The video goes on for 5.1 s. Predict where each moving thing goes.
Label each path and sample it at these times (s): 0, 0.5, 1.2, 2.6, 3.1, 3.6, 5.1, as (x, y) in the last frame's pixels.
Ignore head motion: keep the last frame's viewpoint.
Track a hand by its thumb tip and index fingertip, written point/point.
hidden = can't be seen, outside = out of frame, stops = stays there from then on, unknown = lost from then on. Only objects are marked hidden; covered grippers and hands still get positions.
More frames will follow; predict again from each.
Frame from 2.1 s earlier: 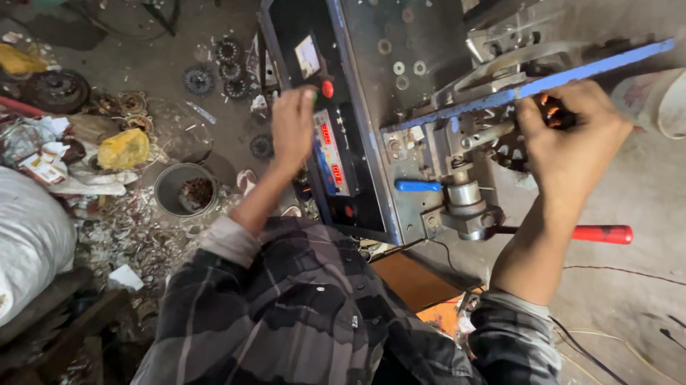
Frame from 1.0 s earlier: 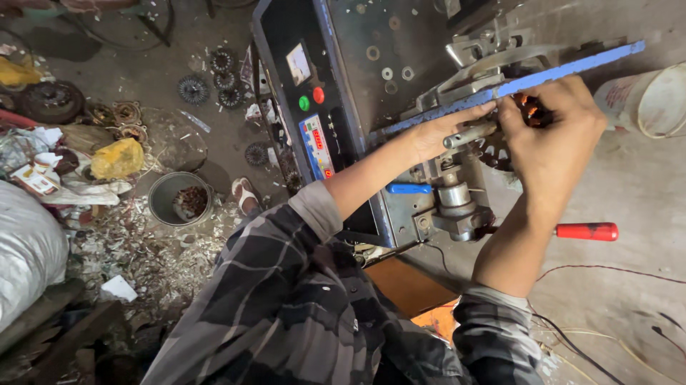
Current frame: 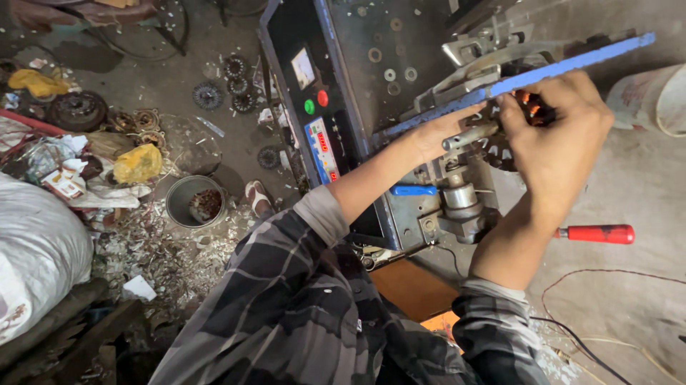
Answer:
left hand: (476, 115)/(492, 97) (484, 108)/(494, 98) (486, 109)/(495, 99) (470, 107)/(491, 90) (495, 110)/(508, 104) (491, 107)/(502, 95) (495, 112)/(506, 100)

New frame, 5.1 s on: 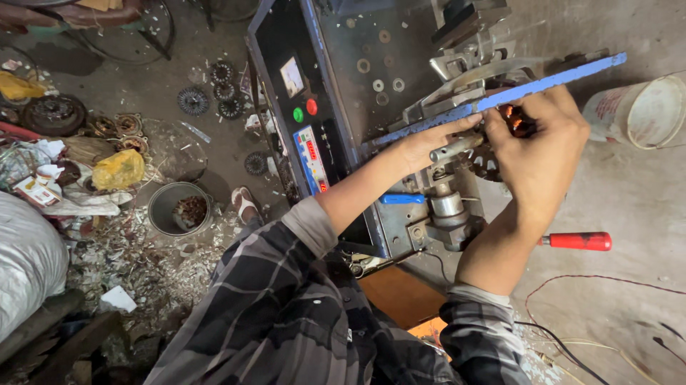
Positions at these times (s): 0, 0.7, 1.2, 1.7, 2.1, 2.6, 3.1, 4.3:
motor stator with copper windings and steel shaft: (497, 137) (496, 137) (498, 137) (495, 136) (502, 129) (497, 126) (500, 134) (516, 134)
left hand: (471, 122)/(482, 111) (470, 124)/(481, 113) (473, 122)/(484, 114) (468, 121)/(483, 114) (471, 112)/(483, 106) (474, 106)/(488, 100) (461, 122)/(473, 111) (480, 120)/(489, 108)
right hand: (495, 119)/(506, 97) (492, 116)/(502, 93) (492, 118)/(504, 93) (490, 117)/(501, 94) (487, 111)/(502, 90) (490, 105)/(503, 83) (501, 108)/(512, 85) (536, 113)/(552, 86)

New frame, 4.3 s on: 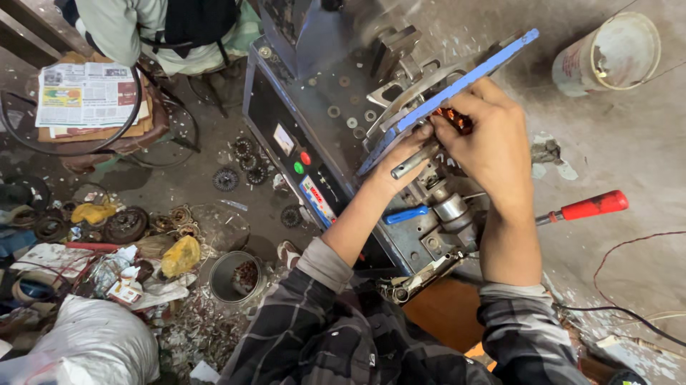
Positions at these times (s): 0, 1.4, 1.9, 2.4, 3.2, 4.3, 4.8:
motor stator with copper windings and steel shaft: (450, 137) (437, 132) (432, 151) (430, 157) (439, 150) (445, 151) (459, 147)
left hand: (426, 131)/(435, 117) (319, 28)/(323, 23) unknown
right hand: (437, 120)/(437, 97) (424, 117)/(423, 93) (424, 135)/(422, 105) (425, 145)/(425, 117) (436, 137)/(437, 113) (445, 141)/(448, 129) (459, 144)/(465, 134)

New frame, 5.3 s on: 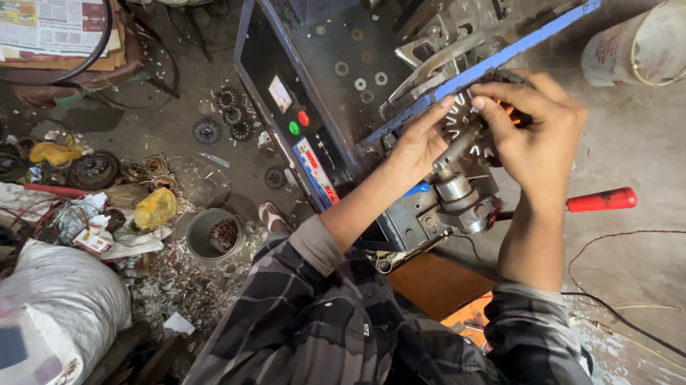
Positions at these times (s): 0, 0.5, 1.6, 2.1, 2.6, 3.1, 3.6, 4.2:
motor stator with copper windings and steel shaft: (485, 120) (472, 117) (470, 117) (466, 131) (475, 130) (481, 118) (486, 111) (493, 111)
left hand: (445, 103)/(459, 95) (434, 101)/(446, 92) (306, 181)/(298, 151) (382, 174)/(392, 152) (444, 109)/(457, 97) (452, 110)/(461, 93) (461, 98)/(466, 85) (464, 100)/(470, 82)
right hand: (480, 102)/(485, 85) (468, 96)/(473, 84) (479, 107)/(475, 86) (470, 112)/(472, 92) (472, 114)/(475, 91) (480, 102)/(486, 77) (490, 90)/(499, 69) (498, 90)/(510, 65)

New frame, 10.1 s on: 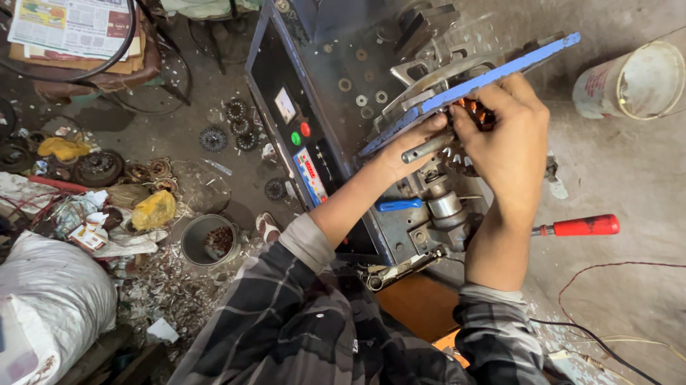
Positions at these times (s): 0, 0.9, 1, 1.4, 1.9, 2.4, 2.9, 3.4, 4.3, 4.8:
motor stator with copper windings and steel shaft: (462, 132) (461, 132) (461, 131) (462, 132) (452, 141) (449, 145) (447, 147) (440, 131) (437, 136) (433, 142)
left hand: (440, 120)/(447, 107) (441, 119)/(449, 106) (441, 120)/(451, 108) (442, 118)/(449, 105) (432, 124)/(441, 108) (426, 127)/(438, 112) (429, 127)/(438, 114) (340, 203)/(366, 195) (284, 101)/(294, 95) (308, 47)/(317, 37)
right hand: (457, 111)/(465, 90) (456, 108)/(465, 90) (456, 109)/(465, 89) (453, 112)/(463, 90) (446, 120)/(453, 97) (440, 126)/(445, 101) (436, 128)/(443, 104) (436, 108)/(441, 79) (431, 113)/(435, 87) (427, 118)/(431, 94)

